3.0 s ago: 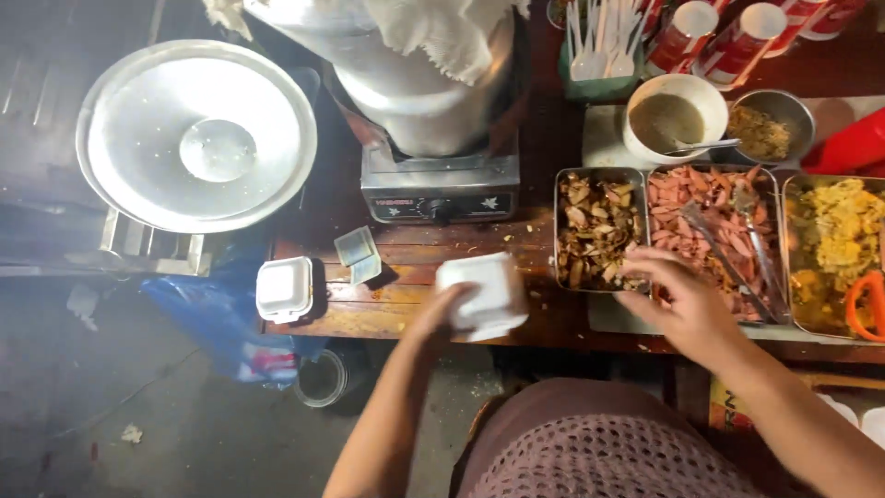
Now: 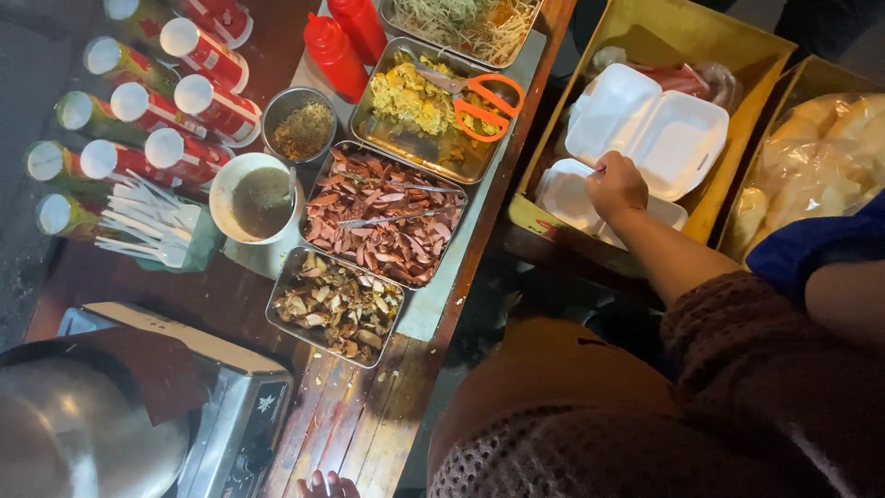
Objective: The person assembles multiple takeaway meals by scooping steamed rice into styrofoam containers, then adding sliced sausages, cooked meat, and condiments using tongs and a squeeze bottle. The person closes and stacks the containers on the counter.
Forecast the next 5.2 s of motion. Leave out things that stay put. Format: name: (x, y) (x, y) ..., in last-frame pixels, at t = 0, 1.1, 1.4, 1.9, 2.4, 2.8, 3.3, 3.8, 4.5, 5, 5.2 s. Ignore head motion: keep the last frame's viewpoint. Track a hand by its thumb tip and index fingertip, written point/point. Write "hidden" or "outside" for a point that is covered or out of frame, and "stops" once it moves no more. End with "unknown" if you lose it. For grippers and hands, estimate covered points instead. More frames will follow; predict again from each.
open white styrofoam clamshell box: (602, 208) (601, 206) (606, 208) (630, 170) (485, 301) (428, 383) outside hidden hidden hidden hidden
right hand: (593, 178)/(598, 172) (593, 185)/(596, 172) (607, 182)/(601, 173) (646, 145)/(652, 158) (455, 289)/(462, 301) (391, 399)/(370, 391) outside unknown

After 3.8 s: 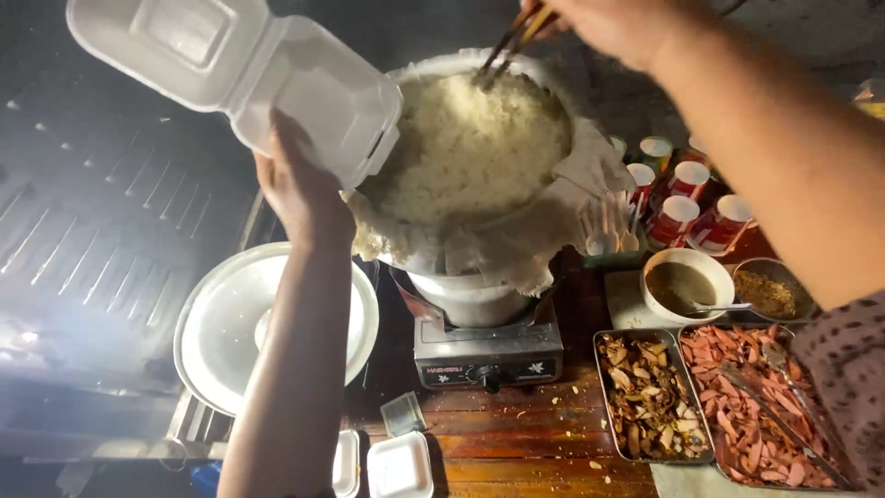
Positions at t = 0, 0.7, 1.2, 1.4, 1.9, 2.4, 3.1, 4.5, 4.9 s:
open white styrofoam clamshell box: (242, 76) (249, 64) (240, 52) (221, 61) (306, 55) (316, 82) (239, 92) (309, 105) (312, 99)
pair of wooden chopsticks: (514, 39) (499, 43) (456, 80) (503, 55) outside outside (501, 61) (535, 36) (496, 206)
portion of steamed rice: hidden hidden hidden hidden hidden (367, 84) (314, 92) (357, 98) (349, 105)
left hand: (275, 121)/(277, 105) (280, 118)/(272, 92) (274, 104)/(278, 89) (263, 111)/(242, 92) (356, 50)/(357, 44) (298, 74)/(325, 79) (263, 103)/(263, 106) (296, 93)/(324, 85) (243, 100)/(322, 89)
right hand: outside/(515, 2) (463, 67)/(474, 84) (419, 113)/(424, 134) (455, 69)/(457, 93) outside/(399, 42) outside (481, 45)/(484, 69) (488, 18)/(500, 45) (476, 97)/(445, 66)

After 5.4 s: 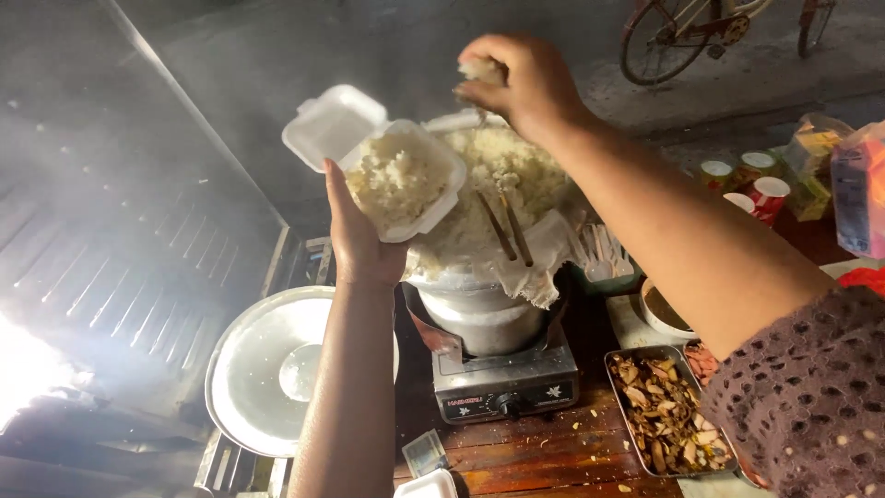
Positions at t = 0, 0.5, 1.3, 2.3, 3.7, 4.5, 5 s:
open white styrofoam clamshell box: (371, 159) (400, 149) (710, 366) (651, 336) (658, 369) (678, 406) (684, 391)
metal tongs: hidden hidden (851, 406) hidden hidden (847, 401) (878, 419)
portion of steamed rice: (398, 177) (432, 179) (722, 414) (663, 348) (670, 389) (694, 431) (702, 413)
left hand: (327, 161)/(369, 145) (416, 168)/(417, 143) (674, 389)/(702, 379) (628, 318)/(647, 337) (638, 364)/(647, 370) (664, 406)/(664, 411) (662, 380)/(680, 394)
right hand: (474, 82)/(456, 85) (442, 170)/(438, 86) outside/(863, 341) (754, 302)/(742, 302) (858, 461)/(860, 424) outside outside

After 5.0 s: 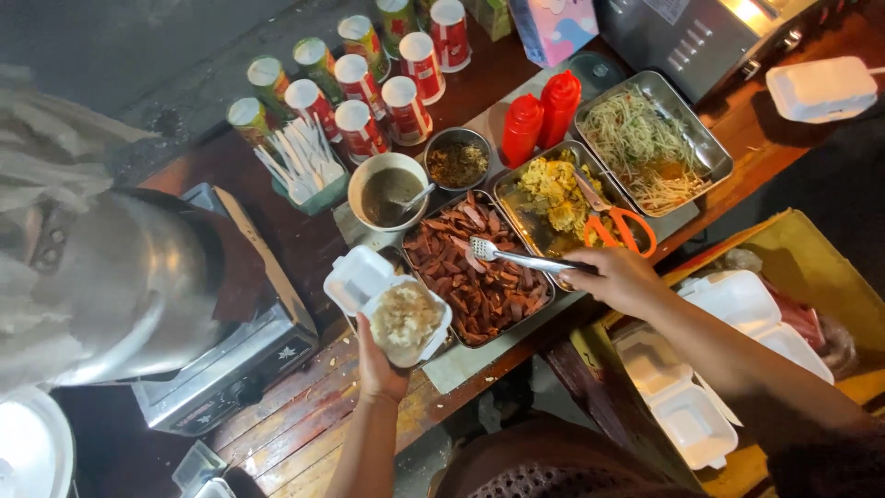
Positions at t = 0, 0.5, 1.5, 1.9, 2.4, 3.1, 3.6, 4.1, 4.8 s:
open white styrofoam clamshell box: (387, 304) (403, 282) (375, 310) (385, 306) (396, 298) (415, 312) (400, 333) (411, 317) (349, 392)
metal tongs: (531, 259) (502, 280) (545, 283) (546, 271) (535, 270) (543, 278) (537, 293) (475, 340) (447, 323)
portion of steamed rice: (407, 317) (428, 307) (395, 329) (404, 323) (415, 319) (434, 333) (418, 353) (439, 349) (366, 418)
left hand: (354, 311)/(392, 302) (379, 287)/(414, 282) (335, 316)/(375, 312) (348, 310)/(388, 306) (363, 312)/(404, 295) (374, 303)/(422, 323) (367, 336)/(394, 343) (384, 331)/(408, 324) (309, 407)/(363, 393)
right hand: (571, 277)/(563, 264) (556, 300)/(541, 287) (578, 303)/(577, 284) (591, 292)/(582, 284) (584, 297)/(576, 275) (594, 296)/(584, 284) (577, 318)/(571, 297) (524, 366)/(515, 342) (470, 343)/(476, 332)

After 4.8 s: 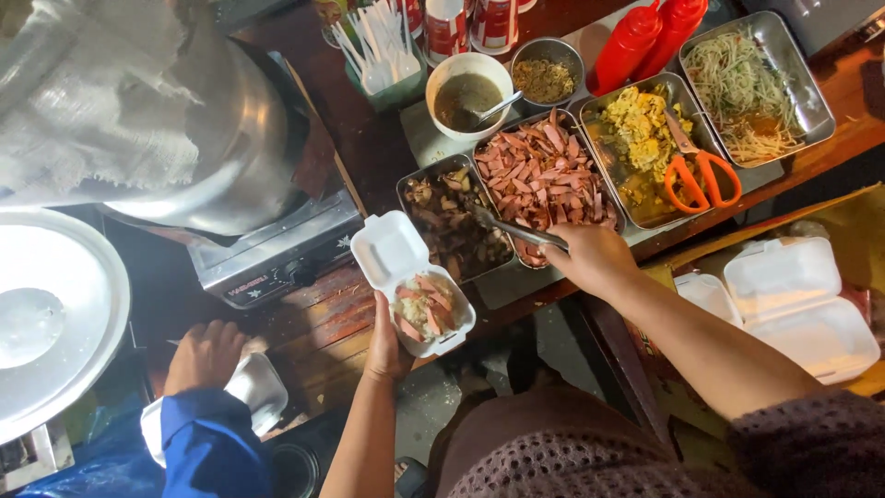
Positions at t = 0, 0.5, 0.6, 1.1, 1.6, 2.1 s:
open white styrofoam clamshell box: (411, 284) (417, 265) (417, 263) (399, 293) (405, 269) (402, 285)
metal tongs: (521, 231) (496, 269) (489, 284) (510, 234) (522, 263) (544, 245)
portion of steamed rice: (425, 311) (436, 294) (438, 295) (415, 319) (430, 294) (423, 311)
left hand: (373, 290)/(423, 289) (382, 271)/(424, 268) (381, 268)/(422, 264) (367, 303)/(408, 289) (385, 285)/(418, 270) (416, 310)/(414, 296)
right hand: (548, 250)/(552, 243) (550, 288)/(537, 273) (541, 297)/(530, 281) (541, 249)/(542, 239) (574, 286)/(559, 265) (581, 267)/(576, 250)

